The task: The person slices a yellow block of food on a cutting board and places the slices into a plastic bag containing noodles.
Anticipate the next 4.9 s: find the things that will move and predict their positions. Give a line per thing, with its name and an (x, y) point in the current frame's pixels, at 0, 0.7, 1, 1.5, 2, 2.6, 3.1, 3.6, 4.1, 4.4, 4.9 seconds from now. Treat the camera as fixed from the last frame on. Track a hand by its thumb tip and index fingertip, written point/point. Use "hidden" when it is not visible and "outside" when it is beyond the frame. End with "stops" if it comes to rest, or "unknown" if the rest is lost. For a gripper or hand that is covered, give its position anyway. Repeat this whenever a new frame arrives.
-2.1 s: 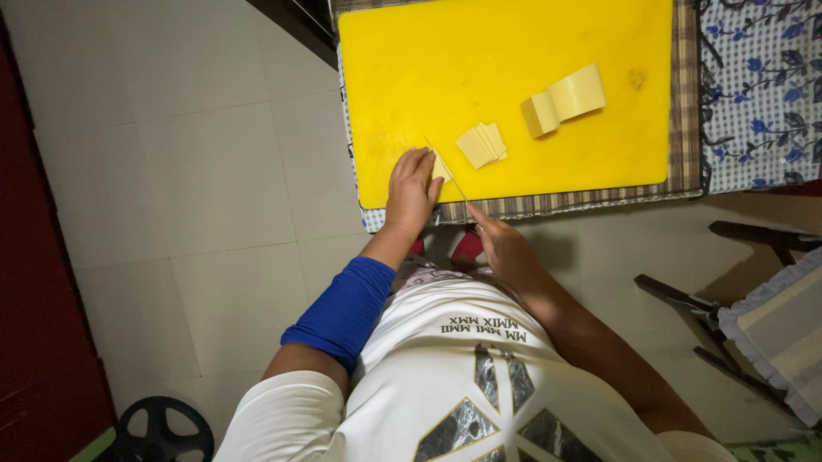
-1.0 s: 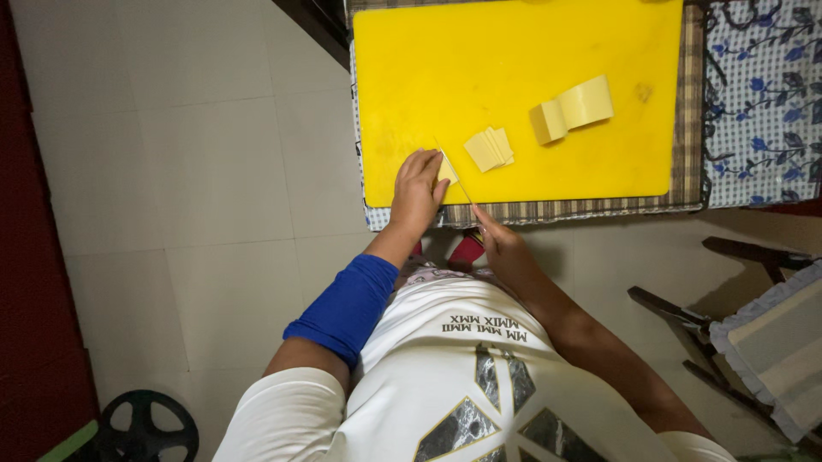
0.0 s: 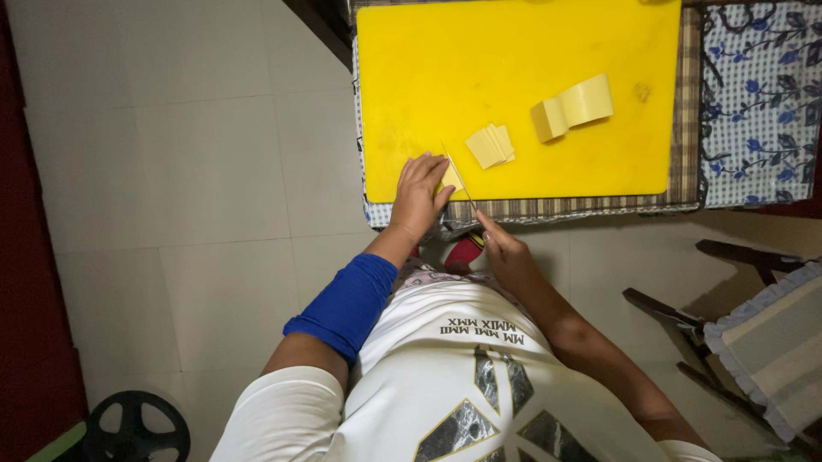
black-handled kitchen knife: (473, 207) (473, 207) (478, 204) (474, 208) (474, 205) (472, 206) (473, 206) (472, 207) (471, 209) (471, 209) (486, 224)
bunch of yellow cheese strips: hidden hidden hidden hidden hidden hidden hidden hidden hidden (456, 175) (458, 154)
left hand: (449, 189)/(445, 161) (451, 189)/(447, 161) (452, 188)/(448, 160) (452, 187)/(447, 158) (451, 186)/(447, 158) (450, 186)/(445, 157) (451, 186)/(445, 158) (450, 184)/(443, 157) (450, 186)/(444, 159) (450, 187)/(444, 160) (430, 140)/(450, 136)
right hand: (486, 237)/(479, 214) (484, 238)/(480, 215) (489, 234)/(483, 212) (484, 239)/(481, 215) (488, 235)/(481, 214) (485, 238)/(480, 214) (484, 235)/(478, 213) (485, 237)/(480, 213) (484, 239)/(479, 216) (483, 235)/(478, 213) (501, 229)/(486, 203)

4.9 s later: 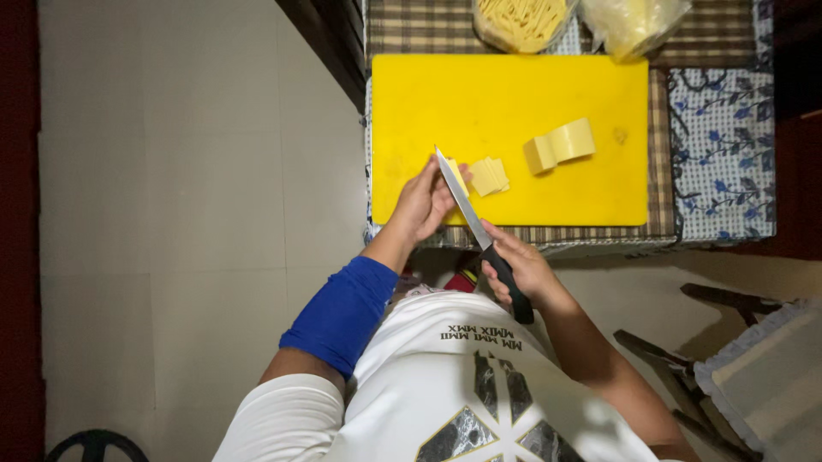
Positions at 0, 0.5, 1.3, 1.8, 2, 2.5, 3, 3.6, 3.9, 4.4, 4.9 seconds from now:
black-handled kitchen knife: (484, 240) (503, 233) (579, 240) (569, 214) (538, 214) (458, 228) (438, 236) stops
thin yellow cheese slice: hidden hidden (432, 197) (432, 197) (428, 198) (416, 201) (415, 190) (417, 187) (414, 187) (409, 190) (406, 190)
bunch of yellow cheese strips: (457, 177) (457, 174) (479, 38) hidden hidden hidden hidden hidden hidden hidden hidden
left hand: (433, 164)/(450, 162) (463, 165)/(471, 152) outside/(489, 29) (452, 42)/(432, 36) (408, 119)/(396, 107) (417, 216)/(406, 192) (421, 214)/(411, 191) stops
right hand: (498, 244)/(483, 221) (523, 237)/(501, 215) (599, 252)/(585, 223) (567, 249)/(573, 222) (543, 249)/(543, 222) (470, 252)/(460, 222) (445, 265)/(440, 240) stops

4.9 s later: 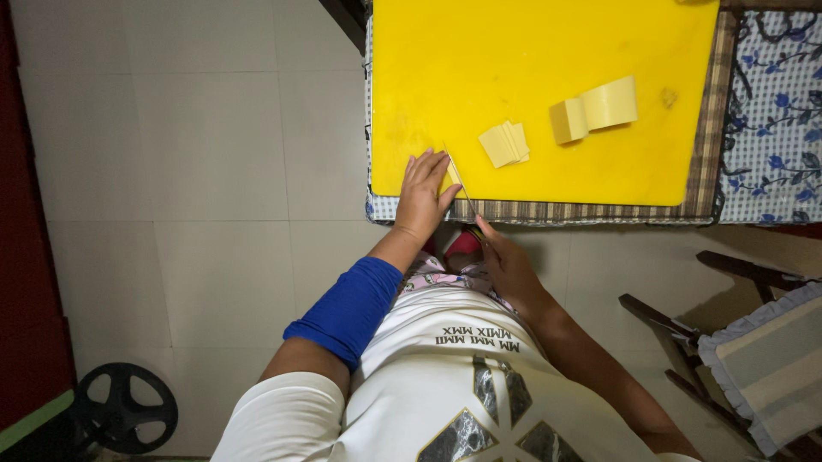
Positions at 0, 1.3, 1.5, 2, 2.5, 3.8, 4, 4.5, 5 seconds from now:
black-handled kitchen knife: (474, 212) (475, 214) (474, 213) (478, 214) (477, 215) (485, 224) (489, 237) (498, 244) (505, 249)
thin yellow cheese slice: (452, 172) (450, 176) (450, 176) (451, 178) (454, 179) (458, 179) (456, 194) (451, 212) (449, 209)
left hand: (457, 187)/(448, 157) (458, 189)/(448, 157) (458, 188)/(449, 157) (459, 190)/(449, 159) (461, 194)/(449, 158) (439, 157)/(436, 140) (452, 157)/(463, 145) (462, 166)/(472, 147) (468, 166)/(478, 150)
right hand: (483, 246)/(479, 219) (484, 246)/(481, 220) (483, 247)/(480, 222) (488, 247)/(484, 220) (487, 248)/(483, 223) (498, 248)/(490, 216) (503, 251)/(490, 218) (516, 259)/(500, 224) (525, 261)/(508, 226)

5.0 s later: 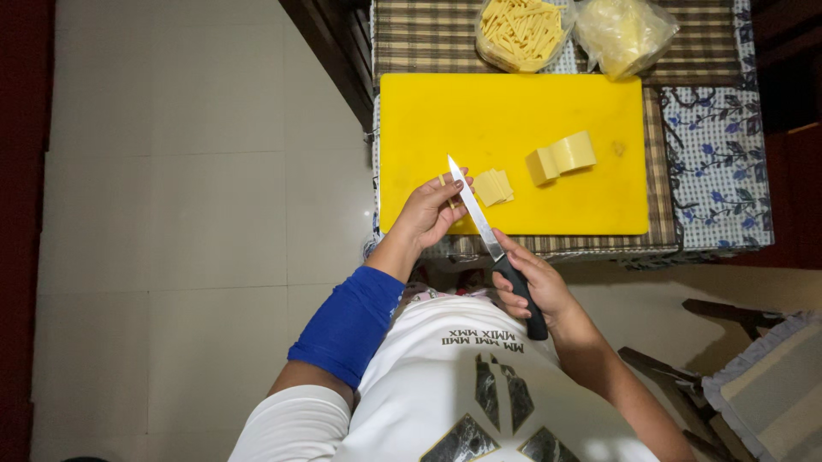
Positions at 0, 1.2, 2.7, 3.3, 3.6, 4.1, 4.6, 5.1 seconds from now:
black-handled kitchen knife: (495, 249) (526, 215) (581, 216) (497, 224) (492, 225) (483, 226) (467, 219) (467, 219)
thin yellow cheese slice: (448, 194) (478, 164) hidden hidden hidden hidden hidden hidden
left hand: (457, 185)/(465, 174) (474, 153)/(484, 146) (419, 9)/(422, 16) (456, 199)/(440, 171) (458, 189)/(449, 176) (443, 187)/(438, 179) (449, 202)/(444, 177) (448, 202)/(445, 176)
right hand: (512, 256)/(495, 230) (546, 217)/(525, 195) (609, 219)/(580, 203) (505, 246)/(497, 223) (499, 251)/(494, 227) (489, 254)/(486, 231) (473, 246)/(469, 222) (473, 245)/(469, 223)

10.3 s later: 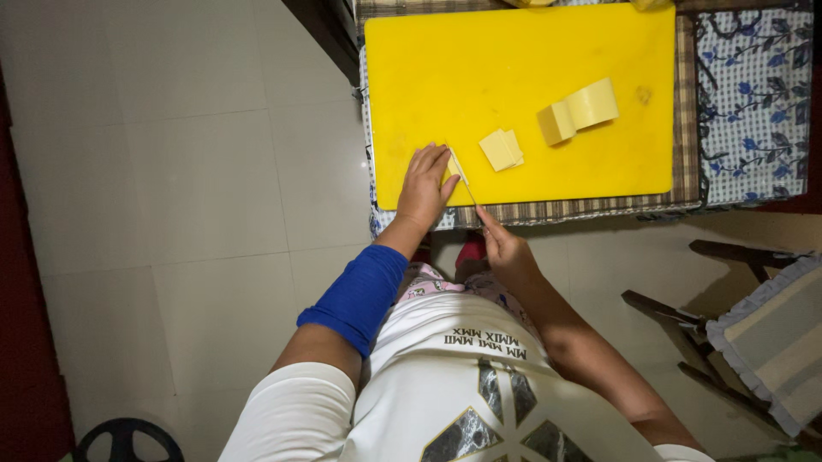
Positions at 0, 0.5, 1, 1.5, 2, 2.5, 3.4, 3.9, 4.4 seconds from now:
black-handled kitchen knife: (475, 203) (477, 203) (478, 203) (477, 201) (490, 219) (505, 213) (582, 194) (525, 185) (467, 201)
thin yellow cheese slice: (453, 166) (453, 164) (453, 165) (453, 165) hidden hidden hidden (421, 169) (442, 165)
bunch of yellow cheese strips: hidden hidden (462, 165) (462, 165) (464, 144) (463, 151) outside hidden hidden
left hand: (456, 177)/(448, 151) (455, 176)/(447, 149) (455, 177)/(446, 151) (455, 177)/(447, 151) (438, 133)/(453, 130) (464, 139)/(473, 130) outside (416, 42)/(402, 19) (441, 181)/(431, 152)
right hand: (485, 231)/(480, 207) (487, 234)/(480, 208) (488, 233)/(482, 207) (488, 231)/(482, 205) (505, 224)/(488, 197) (522, 215)/(503, 190) (605, 197)/(583, 170) (535, 207)/(526, 177) (478, 228)/(469, 202)

